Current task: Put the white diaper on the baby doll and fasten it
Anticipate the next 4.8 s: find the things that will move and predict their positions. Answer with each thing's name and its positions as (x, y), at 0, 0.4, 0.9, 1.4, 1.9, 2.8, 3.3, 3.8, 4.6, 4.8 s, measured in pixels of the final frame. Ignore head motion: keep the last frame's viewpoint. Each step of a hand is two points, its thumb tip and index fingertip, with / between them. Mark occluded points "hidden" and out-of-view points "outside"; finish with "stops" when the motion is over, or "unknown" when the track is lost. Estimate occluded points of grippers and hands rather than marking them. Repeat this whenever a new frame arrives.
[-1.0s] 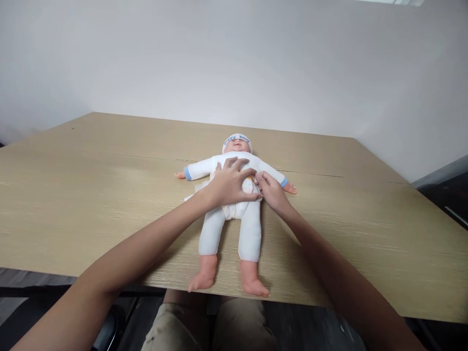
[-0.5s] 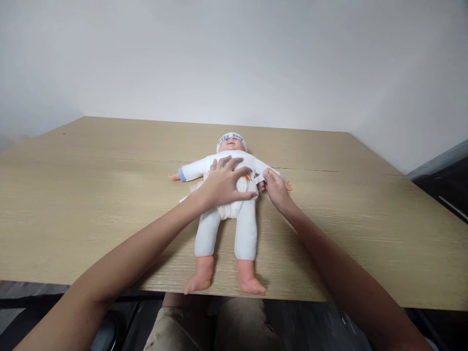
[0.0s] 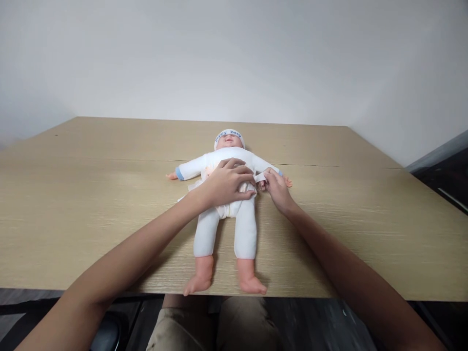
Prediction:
left hand: (254, 191)/(253, 186) (254, 192)/(253, 173) (256, 192)/(256, 164) (255, 191)/(252, 167) (211, 166)/(211, 160) (205, 174)/(204, 173) (203, 191)/(206, 182) (200, 194)/(198, 193) (190, 182)/(178, 188) (201, 167)/(189, 177)
right hand: (261, 168)/(264, 181) (255, 169)/(258, 180) (247, 169)/(247, 177) (255, 179)/(243, 175) (256, 180)/(241, 174) (205, 169)/(202, 174) (211, 166)/(206, 170) (206, 172)/(204, 172) (205, 182)/(203, 170) (205, 180)/(202, 167)

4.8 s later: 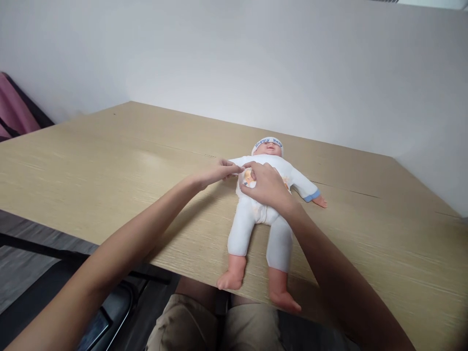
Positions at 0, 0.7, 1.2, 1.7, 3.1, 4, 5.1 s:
white diaper with orange print: (261, 201) (263, 199) (268, 198) (269, 197) (270, 198) (264, 194) (265, 186)
left hand: (245, 170)/(231, 177) (253, 163)/(251, 168) (254, 173)/(247, 175) (251, 173)/(248, 169) (260, 195)/(272, 180) (251, 219)/(243, 212) (255, 200)/(249, 200)
right hand: (244, 183)/(242, 169) (256, 172)/(251, 158) (261, 171)/(257, 164) (268, 174)/(261, 166) (275, 176)/(275, 174) (274, 222)/(272, 219) (264, 212)/(264, 205)

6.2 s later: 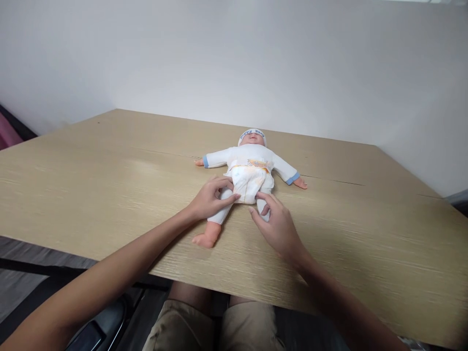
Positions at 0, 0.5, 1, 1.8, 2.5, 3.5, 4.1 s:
left hand: (240, 195)/(234, 195) (239, 196)/(232, 194) (238, 191)/(222, 185) (239, 193)/(237, 190) (238, 191)/(233, 192) (238, 190)/(234, 188) (243, 195)/(245, 191)
right hand: (252, 206)/(253, 196) (245, 215)/(251, 200) (256, 201)/(260, 196) (248, 208)/(250, 202) (258, 197)/(265, 198) (255, 197)/(257, 198) (254, 198)/(253, 200)

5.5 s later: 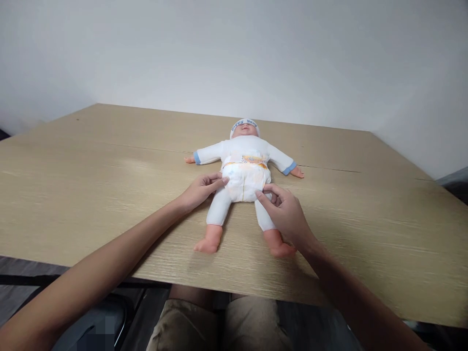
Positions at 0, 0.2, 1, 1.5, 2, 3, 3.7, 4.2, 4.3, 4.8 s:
baby doll in white outfit: (244, 163) (244, 163) (244, 163) (245, 163) (246, 165) (250, 193) outside outside outside outside
white diaper with orange print: (244, 179) (244, 180) (244, 180) (244, 179) (246, 182) (249, 209) outside outside outside outside
left hand: (232, 179)/(230, 186) (232, 179)/(229, 186) (223, 172)/(216, 175) (217, 160)/(214, 145) (219, 155)/(216, 145) (217, 169)/(214, 161) outside outside outside outside
right hand: (257, 191)/(258, 195) (257, 190)/(258, 191) (281, 176)/(267, 192) (271, 162)/(275, 148) (269, 159)/(273, 154) (281, 171)/(280, 160) outside/(267, 350) outside outside outside

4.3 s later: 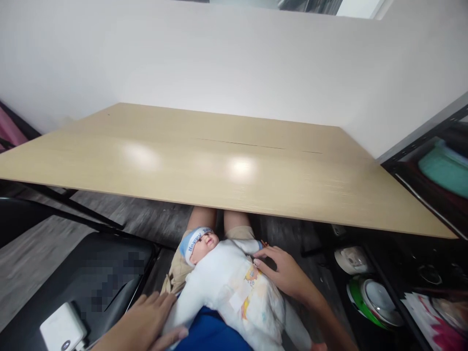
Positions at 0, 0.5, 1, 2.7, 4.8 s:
baby doll in white outfit: (240, 290) (240, 290) (240, 290) (231, 285) (229, 289)
white diaper with orange print: (257, 307) (259, 304) (259, 304) (286, 323) hidden
left hand: (187, 315)/(184, 295) (249, 297)/(252, 281) (245, 278)/(244, 279) (281, 300)/(274, 276) (270, 333)/(273, 302)
right hand: (254, 259)/(251, 259) (259, 251)/(261, 259) (243, 260)/(235, 259) (284, 317)/(285, 314) unknown

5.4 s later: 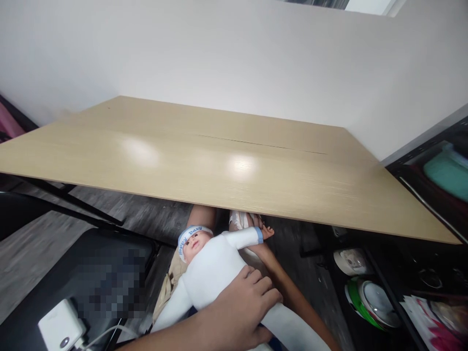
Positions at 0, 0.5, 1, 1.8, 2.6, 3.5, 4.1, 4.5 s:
baby doll in white outfit: (233, 291) (232, 291) (232, 291) (226, 288) (229, 319) (255, 244) (246, 204) (246, 201)
left hand: (273, 336)/(277, 303) (273, 337)/(277, 303) (273, 338)/(276, 304) (266, 340)/(272, 299) (186, 307)/(189, 274) (215, 214)/(211, 206) (218, 181)/(204, 180) (216, 177)/(205, 174)

